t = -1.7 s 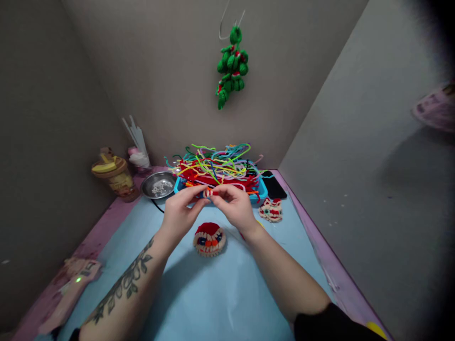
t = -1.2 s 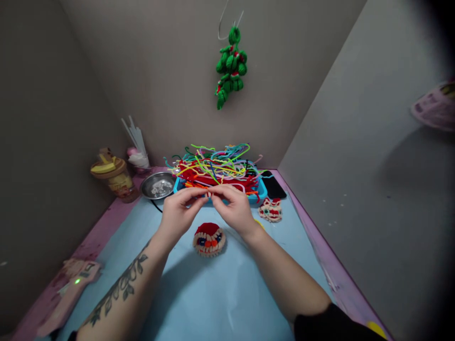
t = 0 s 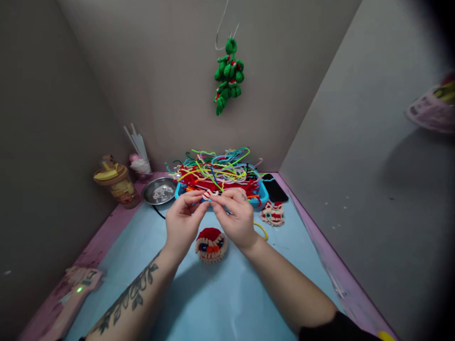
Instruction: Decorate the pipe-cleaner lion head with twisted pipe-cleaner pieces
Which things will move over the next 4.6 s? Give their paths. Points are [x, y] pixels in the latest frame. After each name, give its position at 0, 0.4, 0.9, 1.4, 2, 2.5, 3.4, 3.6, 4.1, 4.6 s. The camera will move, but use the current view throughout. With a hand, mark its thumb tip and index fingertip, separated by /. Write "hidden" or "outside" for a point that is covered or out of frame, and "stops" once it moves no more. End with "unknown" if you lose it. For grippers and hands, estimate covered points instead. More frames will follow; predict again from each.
small red, white and blue striped pipe-cleaner coil: [208, 196] [207, 197] [212, 198] [215, 203] stops
left hand: [208, 203]/[201, 202] [208, 204]/[201, 204] [209, 205]/[209, 201] [210, 210]/[214, 207] [210, 210]/[214, 204] [210, 206]/[210, 200] [212, 201]/[209, 201] [211, 200]/[211, 207] [212, 205]/[212, 201] [213, 204]/[213, 203]
right hand: [215, 202]/[207, 197] [214, 201]/[208, 199] [217, 199]/[216, 193] [217, 202]/[218, 201] [215, 204]/[217, 201] [214, 204]/[214, 202] [219, 202]/[210, 202] [219, 202]/[211, 205] stops

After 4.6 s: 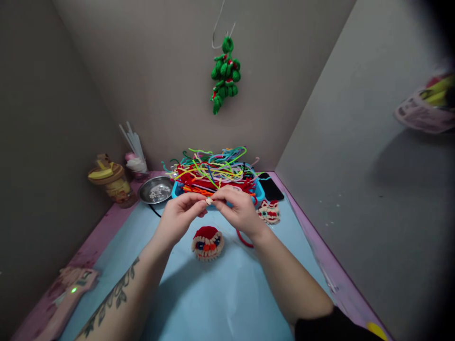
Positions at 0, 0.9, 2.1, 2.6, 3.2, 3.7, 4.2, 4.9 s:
left hand: [209, 203]/[208, 202] [208, 201]/[208, 203] [210, 208]/[203, 190] [211, 203]/[207, 199] [214, 202]/[213, 201] [219, 209]/[214, 202] [223, 216]/[215, 201] [219, 210]/[215, 204]
right hand: [214, 201]/[210, 204] [213, 205]/[214, 206] [213, 195]/[214, 197] [217, 195]/[214, 192] [220, 190]/[224, 198] [218, 191]/[216, 194] [217, 191]/[220, 197] [217, 194]/[219, 198]

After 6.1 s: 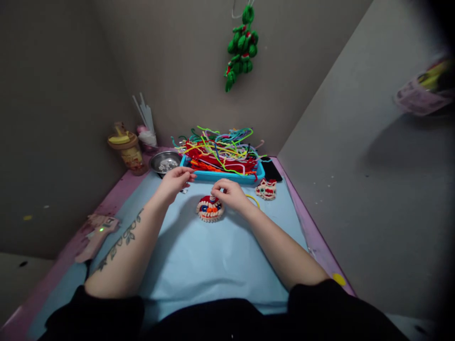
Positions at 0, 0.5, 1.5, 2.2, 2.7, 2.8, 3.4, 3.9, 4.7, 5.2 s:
left hand: [195, 172]/[194, 171] [199, 197]/[200, 194] [208, 200]/[208, 193] [203, 196]/[205, 193] [208, 199]/[207, 189] [205, 197]/[204, 190] [203, 195]/[205, 194] [211, 200]/[212, 196] [208, 199]/[208, 194] [205, 199]/[203, 192]

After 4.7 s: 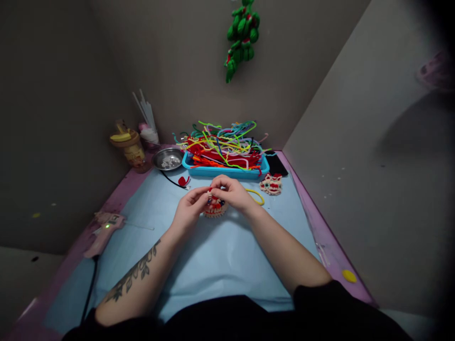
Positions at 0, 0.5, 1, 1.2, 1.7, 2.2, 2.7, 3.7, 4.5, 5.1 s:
small red, white and blue striped pipe-cleaner coil: [210, 194] [207, 190] [207, 189] [207, 191] [209, 193] [208, 196] [193, 189] [191, 184] [213, 155] [217, 151]
scissors with red and yellow handles: [252, 198] [252, 198] [252, 198] [252, 198] [252, 198] [252, 198] [252, 198] [239, 191] [226, 173] [230, 167]
left hand: [210, 195]/[210, 190] [207, 195]/[205, 188] [208, 193]/[206, 188] [208, 195]/[204, 189] [210, 196]/[209, 193] [209, 194]/[210, 198] [192, 185]/[192, 186] [191, 179]/[191, 181] [217, 152]/[214, 156] [219, 144]/[217, 149]
right hand: [210, 191]/[211, 191] [210, 189]/[212, 192] [209, 190]/[210, 188] [209, 189]/[212, 193] [210, 192]/[213, 194] [209, 193]/[213, 192] [245, 161]/[243, 165] [236, 199]/[238, 197] [218, 180]/[228, 176] [223, 168]/[230, 174]

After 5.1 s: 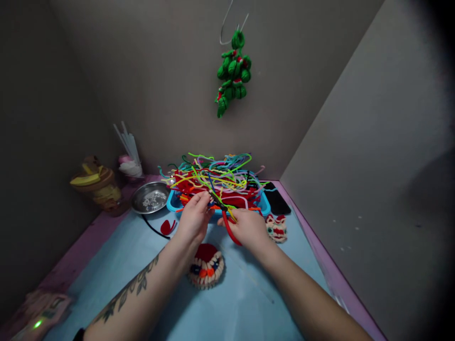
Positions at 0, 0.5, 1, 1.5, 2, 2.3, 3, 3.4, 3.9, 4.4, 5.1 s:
small red, white and blue striped pipe-cleaner coil: [210, 199] [209, 192] [209, 191] [190, 193] [195, 202] [207, 211] [232, 218] [230, 221] [232, 217] [228, 217] [223, 220]
scissors with red and yellow handles: [227, 216] [223, 210] [225, 209] [226, 206] [246, 241] [244, 250] [247, 250] stops
left hand: [212, 192]/[210, 195] [212, 185]/[210, 188] [212, 184]/[210, 187] [192, 186]/[188, 187] [195, 196]/[193, 195] [213, 214]/[205, 202] [225, 214]/[228, 214] [228, 220]/[229, 219] [232, 224]/[230, 216] [224, 221]/[225, 218] [219, 221]/[222, 215]
right hand: [218, 217]/[227, 220] [213, 212]/[223, 218] [216, 211]/[225, 214] [226, 214]/[234, 211] [248, 244]/[250, 237] [245, 239]/[242, 237] [234, 208]/[235, 213] [229, 211]/[230, 211] [232, 213]/[230, 207] [229, 218]/[226, 213] [225, 221]/[219, 217]

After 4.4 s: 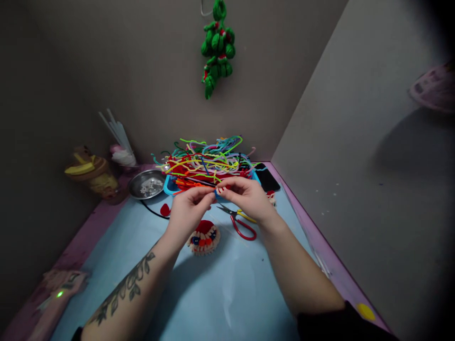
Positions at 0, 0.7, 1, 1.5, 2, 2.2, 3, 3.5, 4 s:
left hand: [216, 194]/[217, 193] [211, 195]/[214, 191] [216, 194]/[216, 188] [217, 193]/[216, 189] [218, 197]/[218, 190] [218, 197]/[218, 192] [220, 198]/[213, 191] [225, 198]/[227, 197] [221, 201]/[225, 196]
right hand: [219, 191]/[217, 188] [216, 194]/[211, 191] [219, 189]/[216, 185] [220, 187]/[219, 185] [219, 188]/[219, 189] [218, 190]/[218, 191] [225, 182]/[219, 179] [226, 185]/[229, 191] [224, 185]/[221, 187]

